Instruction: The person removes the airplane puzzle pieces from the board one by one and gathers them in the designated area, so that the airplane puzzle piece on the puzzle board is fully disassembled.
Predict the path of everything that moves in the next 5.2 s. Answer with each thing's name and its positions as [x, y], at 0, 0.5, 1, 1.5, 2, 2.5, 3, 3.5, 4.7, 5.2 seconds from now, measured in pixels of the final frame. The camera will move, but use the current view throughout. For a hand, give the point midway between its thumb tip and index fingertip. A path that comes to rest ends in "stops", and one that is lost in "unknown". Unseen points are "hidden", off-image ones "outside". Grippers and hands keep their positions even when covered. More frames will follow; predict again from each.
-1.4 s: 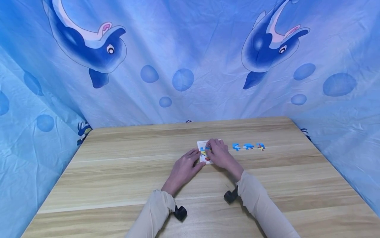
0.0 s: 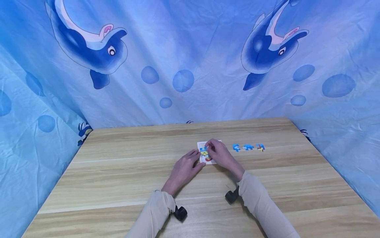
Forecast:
blue and yellow edge puzzle piece: [204, 151] [208, 151] [220, 152] [230, 155] [239, 159] [242, 162] stops
right hand: [203, 149] [207, 148] [221, 150] [231, 153] [240, 157] [242, 161] [242, 161] [241, 161] [232, 153] [219, 151]

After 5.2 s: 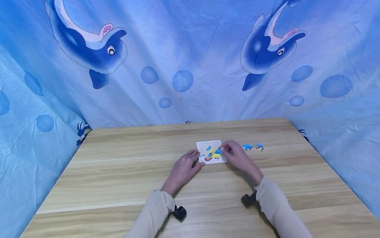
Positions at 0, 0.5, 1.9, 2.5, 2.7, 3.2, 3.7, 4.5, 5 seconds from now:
yellow and blue center puzzle piece: [211, 151] [211, 151] [211, 149] [211, 148] [210, 149] [210, 148] [215, 149] [230, 153] [240, 154]
right hand: [218, 151] [210, 150] [207, 150] [206, 149] [207, 148] [209, 146] [213, 146] [229, 148] [241, 151]

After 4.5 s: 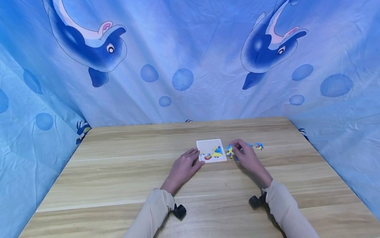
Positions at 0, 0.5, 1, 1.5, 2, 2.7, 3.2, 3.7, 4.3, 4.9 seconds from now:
yellow and blue center puzzle piece: [230, 152] [240, 153] [249, 155] [253, 158] stops
right hand: [229, 147] [241, 150] [249, 152] [253, 155] [253, 157] [252, 159] [252, 159] [253, 154] [238, 150] [225, 150]

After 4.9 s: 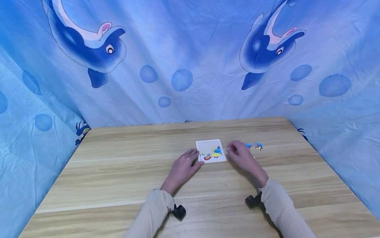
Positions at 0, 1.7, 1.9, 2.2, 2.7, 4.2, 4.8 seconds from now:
blue, yellow and red puzzle piece: [217, 149] [217, 149] [217, 149] [217, 149] [217, 149] [219, 149] [228, 149]
right hand: [224, 150] [213, 150] [213, 150] [213, 149] [213, 149] [215, 148] [227, 147]

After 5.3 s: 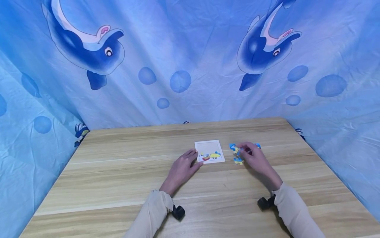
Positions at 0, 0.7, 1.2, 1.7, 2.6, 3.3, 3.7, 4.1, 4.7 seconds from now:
blue, yellow and red puzzle piece: [237, 151] [255, 154] [261, 158] stops
right hand: [237, 150] [254, 153] [261, 156] [262, 158] [263, 156] [248, 152] [230, 150] [219, 151] [208, 153]

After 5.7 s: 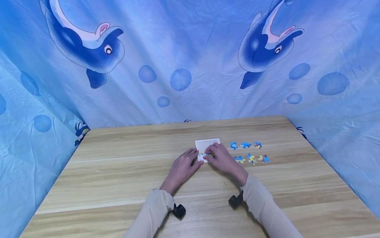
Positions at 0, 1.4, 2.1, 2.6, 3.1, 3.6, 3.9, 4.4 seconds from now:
white and red corner puzzle piece: [202, 157] [204, 156] [218, 156] [228, 160] [235, 164] [242, 169] [243, 172] [245, 175]
right hand: [203, 157] [203, 154] [217, 156] [227, 158] [235, 162] [242, 167] [243, 170] [244, 172]

